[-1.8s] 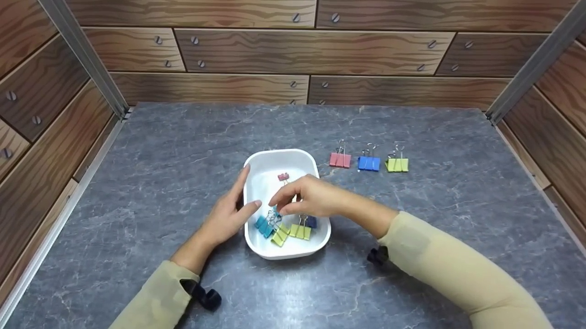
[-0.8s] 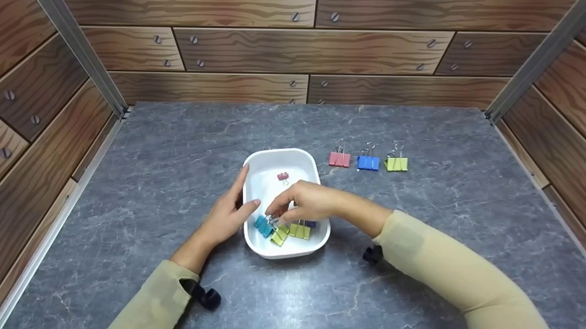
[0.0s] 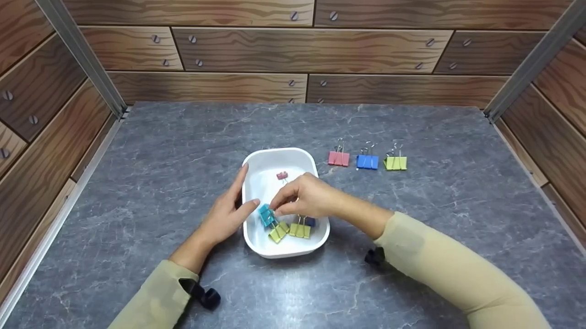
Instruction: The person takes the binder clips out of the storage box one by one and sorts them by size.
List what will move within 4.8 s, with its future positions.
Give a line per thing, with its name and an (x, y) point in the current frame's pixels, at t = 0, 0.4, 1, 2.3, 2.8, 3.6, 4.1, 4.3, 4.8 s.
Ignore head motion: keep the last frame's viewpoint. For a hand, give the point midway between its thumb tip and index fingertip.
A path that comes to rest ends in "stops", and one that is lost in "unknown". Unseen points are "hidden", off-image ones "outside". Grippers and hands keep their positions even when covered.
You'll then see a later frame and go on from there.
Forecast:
medium teal binder clip: (266, 216) (268, 207) (277, 185) (346, 171) (343, 180) stops
right hand: (283, 216) (283, 208) (292, 181) (353, 160) (348, 169) stops

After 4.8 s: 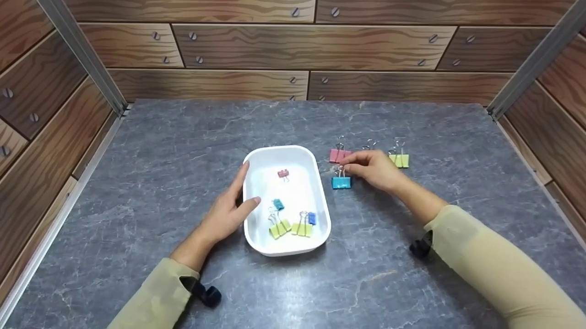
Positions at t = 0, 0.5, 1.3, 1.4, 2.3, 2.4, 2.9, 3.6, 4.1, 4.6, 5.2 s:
medium yellow binder clip: (302, 229) (302, 229) (302, 229) (302, 229) (302, 229) (302, 229) (302, 230) (302, 226) (300, 217) (308, 196) (344, 175)
right hand: (350, 171) (344, 161) (312, 207) (312, 210) (309, 218) (310, 218) (311, 219) (310, 215) (309, 205) (319, 184) (352, 164)

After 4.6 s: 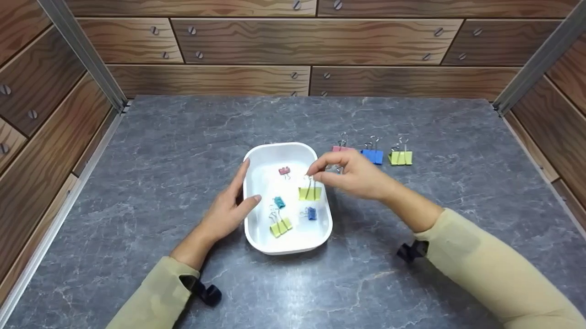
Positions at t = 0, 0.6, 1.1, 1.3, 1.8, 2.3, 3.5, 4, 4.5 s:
medium yellow binder clip: (309, 194) (346, 172) (370, 172) (373, 175) (377, 179) stops
right hand: (320, 182) (354, 161) (377, 160) (381, 162) (385, 168) (383, 171) (383, 170) (388, 157) (348, 167)

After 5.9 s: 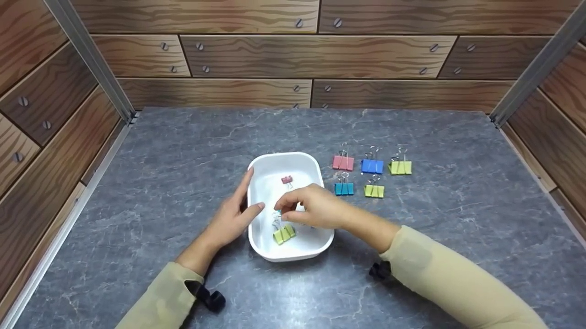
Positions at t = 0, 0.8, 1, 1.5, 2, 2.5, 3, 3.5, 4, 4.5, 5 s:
medium yellow binder clip: (284, 235) (286, 237) (287, 238) (291, 239) (292, 240) (284, 230) (284, 225) (291, 210) (341, 181) (381, 181) (400, 187)
right hand: (289, 218) (290, 226) (291, 228) (292, 229) (293, 229) (292, 224) (291, 216) (302, 199) (351, 172) (389, 171) (407, 178)

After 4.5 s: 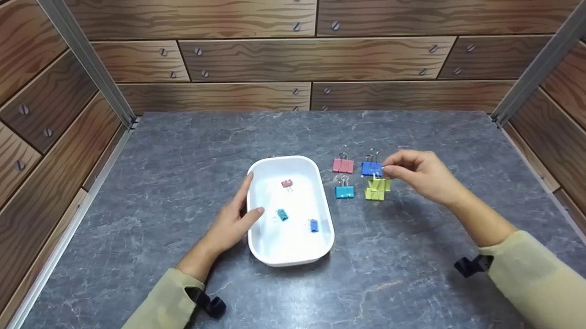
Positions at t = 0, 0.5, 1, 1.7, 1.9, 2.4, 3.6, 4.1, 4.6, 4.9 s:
medium yellow binder clip: (380, 185) (400, 191) (409, 196) stops
right hand: (389, 173) (408, 180) (416, 185) (415, 185) (414, 185) (417, 183) (307, 190) (286, 204) (283, 211) (283, 215)

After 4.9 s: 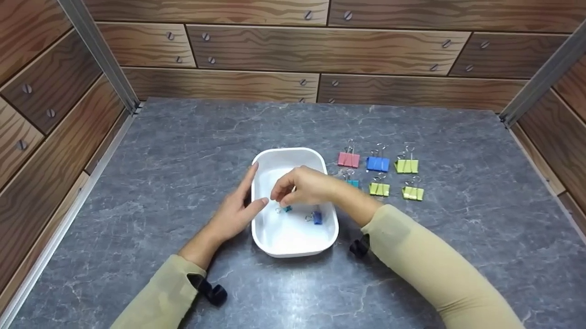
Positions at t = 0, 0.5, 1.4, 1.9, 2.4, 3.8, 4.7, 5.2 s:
small teal binder clip: (287, 208) (286, 209) (282, 196) (293, 177) (333, 172) (358, 207) (355, 214) (353, 214)
right hand: (287, 207) (289, 209) (286, 195) (300, 175) (338, 171) (362, 203) (358, 210) (357, 210)

